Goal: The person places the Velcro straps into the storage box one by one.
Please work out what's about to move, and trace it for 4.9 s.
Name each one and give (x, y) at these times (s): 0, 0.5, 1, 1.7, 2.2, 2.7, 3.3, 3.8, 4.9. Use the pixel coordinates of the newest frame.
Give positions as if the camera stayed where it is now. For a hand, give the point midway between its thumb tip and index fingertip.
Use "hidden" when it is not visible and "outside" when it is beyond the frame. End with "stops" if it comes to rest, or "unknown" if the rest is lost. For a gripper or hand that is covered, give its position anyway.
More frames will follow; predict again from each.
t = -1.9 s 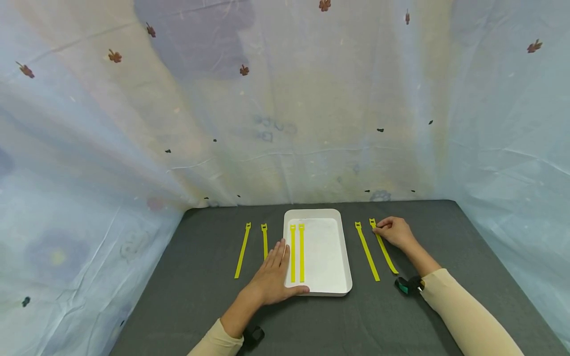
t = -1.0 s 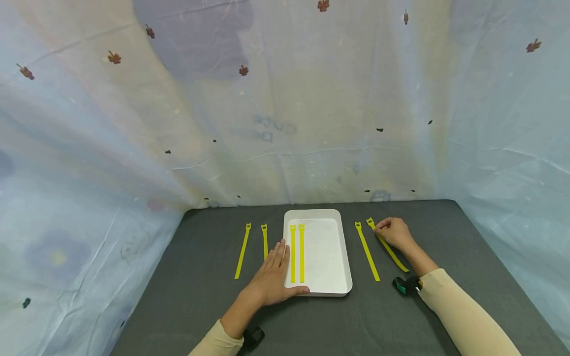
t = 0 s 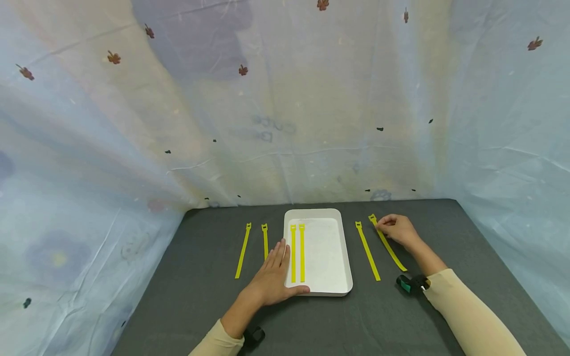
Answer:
yellow Velcro strap: (387, 246) (386, 243) (385, 238) (367, 231) (353, 230) (334, 240) (321, 248) (319, 248) (316, 252)
right hand: (375, 228) (375, 222) (373, 216) (360, 210) (349, 208) (332, 219) (317, 226) (314, 227) (309, 230)

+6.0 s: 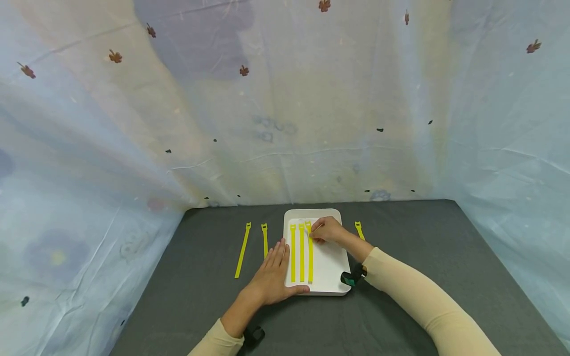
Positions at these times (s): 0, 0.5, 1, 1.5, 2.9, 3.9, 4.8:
right hand: (307, 235) (308, 236) (308, 237) (309, 236) (339, 220) (358, 220) (356, 224)

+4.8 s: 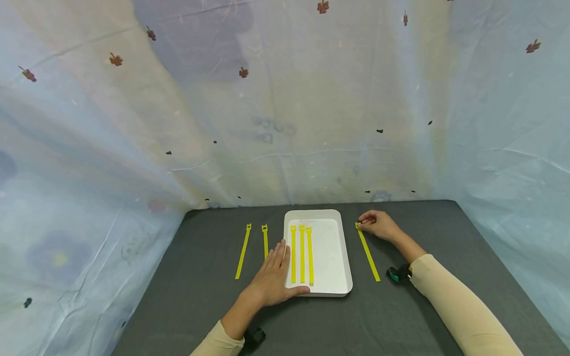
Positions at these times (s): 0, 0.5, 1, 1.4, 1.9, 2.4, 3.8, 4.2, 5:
yellow Velcro strap: (368, 252) (369, 253) (367, 253) (367, 252) (366, 251) (365, 249) (352, 241) (339, 244) (316, 249)
right hand: (356, 225) (355, 227) (356, 227) (357, 227) (358, 223) (357, 219) (349, 207) (338, 206) (317, 219)

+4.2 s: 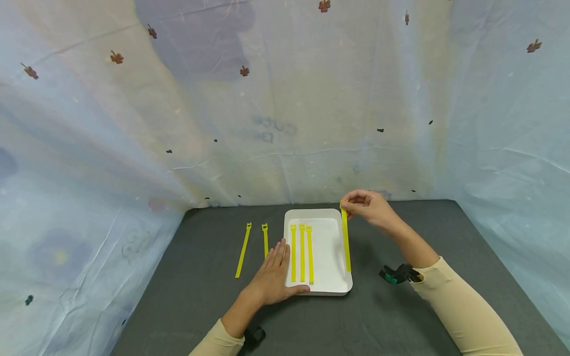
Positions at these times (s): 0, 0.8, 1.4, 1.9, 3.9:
yellow Velcro strap: (346, 238) (323, 246) (322, 252) stops
right hand: (339, 206) (318, 218) (315, 219) (314, 222) (312, 226)

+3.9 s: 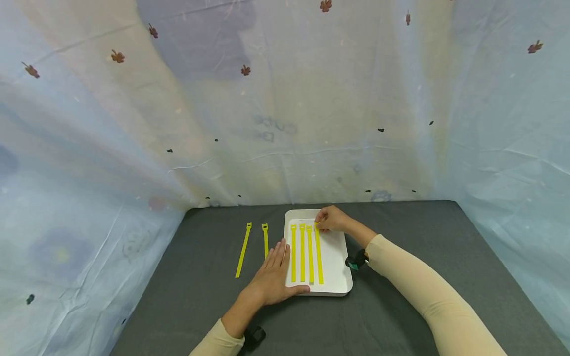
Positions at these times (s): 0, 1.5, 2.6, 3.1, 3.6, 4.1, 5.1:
right hand: (313, 226) (318, 220) (333, 240) (333, 256) (331, 264) (332, 268) (331, 269)

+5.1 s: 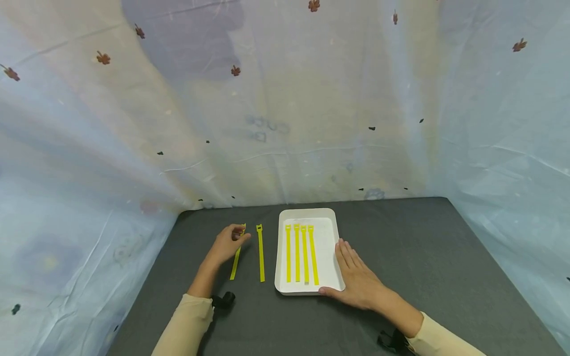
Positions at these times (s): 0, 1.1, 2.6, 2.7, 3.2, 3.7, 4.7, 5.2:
yellow Velcro strap: (238, 253) (238, 251) (238, 252) (238, 252) (239, 252) (238, 253) (240, 244) (249, 234)
left hand: (243, 233) (236, 231) (238, 231) (237, 231) (237, 231) (236, 231) (237, 220) (244, 210)

